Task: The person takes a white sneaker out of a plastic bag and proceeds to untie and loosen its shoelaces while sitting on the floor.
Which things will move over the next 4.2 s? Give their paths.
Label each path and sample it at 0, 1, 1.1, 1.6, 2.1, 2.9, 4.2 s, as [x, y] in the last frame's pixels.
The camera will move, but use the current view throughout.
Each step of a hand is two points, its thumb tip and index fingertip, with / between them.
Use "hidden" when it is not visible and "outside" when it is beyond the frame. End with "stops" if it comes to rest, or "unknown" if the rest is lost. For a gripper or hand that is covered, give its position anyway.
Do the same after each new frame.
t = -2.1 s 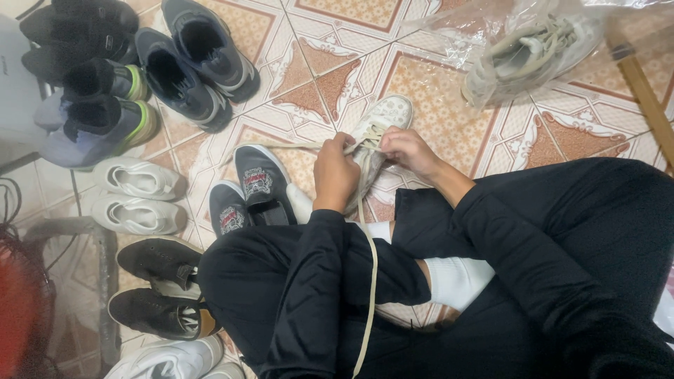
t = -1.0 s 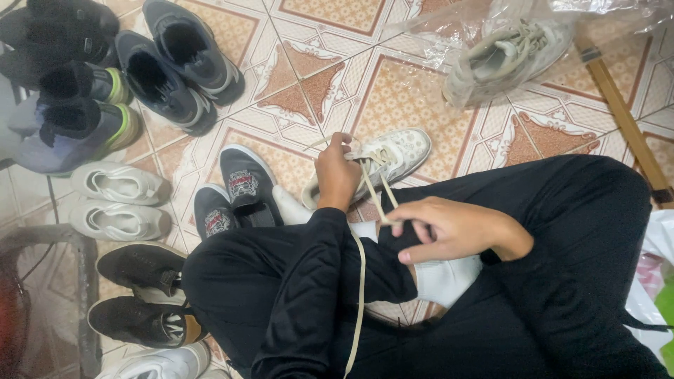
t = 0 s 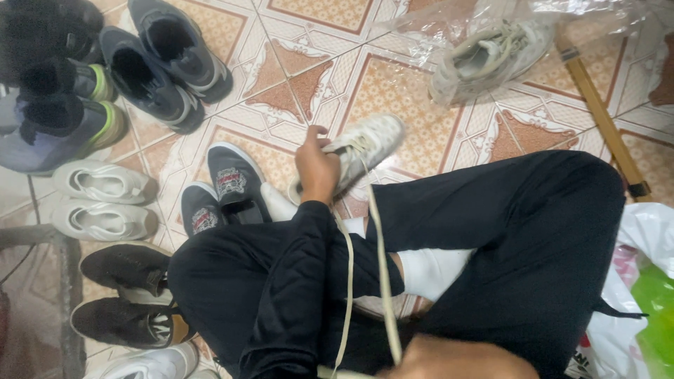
white patterned sneaker: [354, 154] [357, 149] [358, 148] [367, 165] [367, 170] [371, 171] [385, 179]
cream shoelace: [379, 240] [360, 188] [359, 187] [361, 196] [362, 198] [383, 170] [398, 175]
left hand: [324, 161]/[329, 134] [343, 157]/[347, 151] [344, 156]/[350, 150] [348, 159]/[354, 155] [345, 162]/[354, 159] [345, 161]/[354, 157] [356, 173]/[366, 170]
right hand: outside [369, 146]/[367, 139] [367, 144]/[368, 138] [382, 153]/[381, 155] [376, 162]/[379, 166] [428, 113]/[409, 142] [470, 98]/[470, 59]

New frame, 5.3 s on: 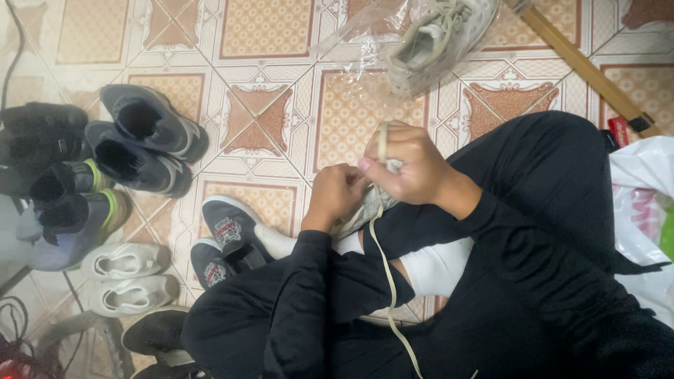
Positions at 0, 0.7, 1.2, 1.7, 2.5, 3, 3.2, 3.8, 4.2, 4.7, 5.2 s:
white patterned sneaker: [366, 202] [374, 194] [368, 196] [354, 200] [348, 187] [354, 190] [360, 188] [362, 186] [364, 189] [361, 192] [359, 185]
cream shoelace: [377, 211] [378, 212] [389, 214] [398, 215] [369, 203] [373, 204] [373, 200] [375, 193] [382, 198] [389, 204] [388, 204]
left hand: [365, 184]/[362, 183] [332, 168]/[314, 159] [366, 218]/[367, 210] [353, 228]/[357, 218] [345, 210]/[355, 211] [354, 209]/[359, 209] [356, 209]/[359, 208] [355, 218]/[358, 210] [358, 223]/[361, 217] [360, 220]/[365, 214] [362, 213]/[360, 198]
right hand: [363, 156]/[375, 177] [442, 119]/[433, 123] unknown

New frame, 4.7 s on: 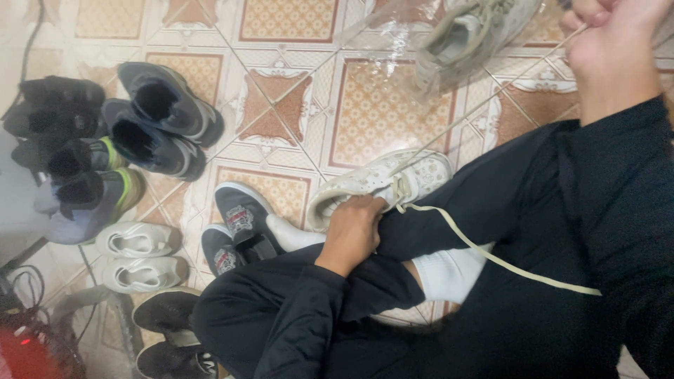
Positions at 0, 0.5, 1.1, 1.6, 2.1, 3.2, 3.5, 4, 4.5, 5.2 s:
white patterned sneaker: [379, 187] [378, 180] [371, 186] [374, 187] [365, 191] [378, 179] [381, 179] [384, 180] [388, 180] [383, 186]
cream shoelace: [406, 200] [407, 201] [411, 202] [397, 201] [392, 210] [385, 156] [400, 144] [412, 139] [436, 109] [423, 124]
left hand: [377, 216]/[382, 210] [379, 209]/[378, 194] [374, 208]/[382, 197] [372, 210]/[381, 200] [373, 223]/[372, 211] [369, 201]/[372, 200] unknown
right hand: outside [432, 120]/[454, 105] [393, 188]/[396, 189] [387, 159]/[393, 169] [398, 206]/[405, 192] [368, 123]/[384, 112] [406, 64]/[421, 52] [407, 48]/[433, 29] outside [442, 22]/[457, 28]

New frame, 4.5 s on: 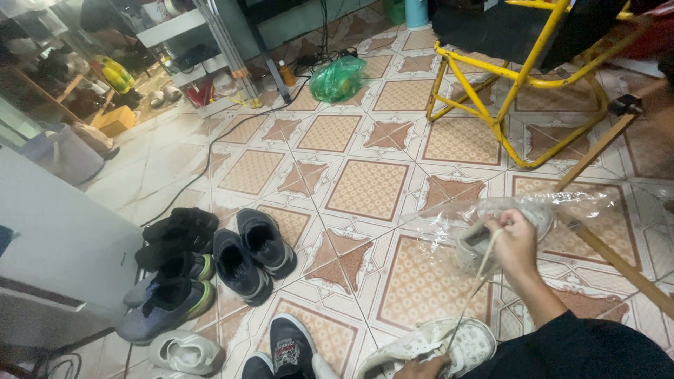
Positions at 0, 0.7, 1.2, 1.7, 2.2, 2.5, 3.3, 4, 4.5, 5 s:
cream shoelace: [472, 293] [460, 299] [466, 296] [454, 302] [450, 306] [450, 303] [462, 303] [395, 306] [432, 324] [436, 336]
left hand: [439, 369]/[448, 357] outside/[440, 355] [430, 366]/[437, 361] outside/[441, 356] [450, 371]/[443, 361] [445, 372]/[441, 360] [431, 352]/[431, 351] [268, 287]/[263, 276] [319, 301]/[301, 287] [428, 357]/[423, 345]
right hand: [498, 221]/[499, 225] [475, 234]/[485, 240] [485, 231]/[492, 239] [465, 249]/[472, 257] [455, 257]/[463, 265] [464, 253]/[473, 261] [483, 246]/[492, 254] [446, 300]/[449, 281] [456, 359]/[459, 354] [456, 354]/[459, 360]

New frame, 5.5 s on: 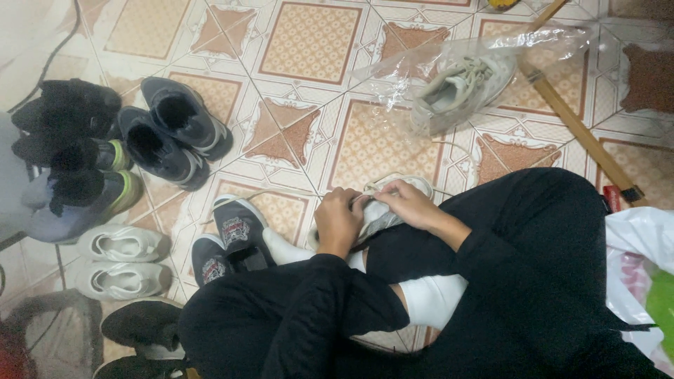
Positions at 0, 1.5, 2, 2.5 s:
white patterned sneaker: [373, 208] [369, 222] [373, 222] [371, 216]
cream shoelace: [371, 194] hidden [400, 238] [399, 240]
left hand: [366, 199]/[359, 199] [361, 207]/[356, 205] [373, 215]/[362, 210] [386, 235]/[381, 225]

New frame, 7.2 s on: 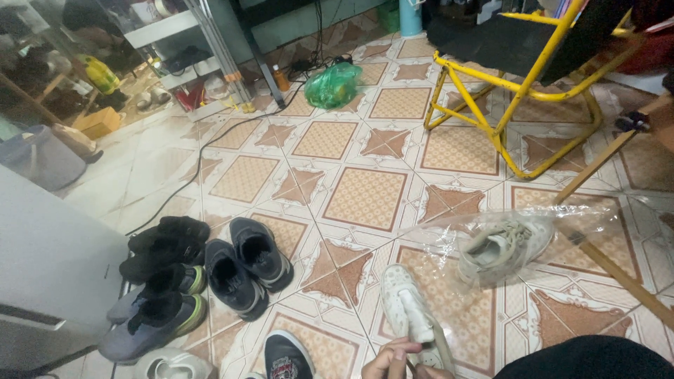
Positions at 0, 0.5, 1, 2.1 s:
white patterned sneaker: [413, 319] [413, 319] [413, 319] [422, 345]
cream shoelace: [411, 366] [404, 372] [367, 371] outside
left hand: [402, 355]/[417, 360] [380, 344]/[396, 360] [317, 336]/[332, 345] unknown

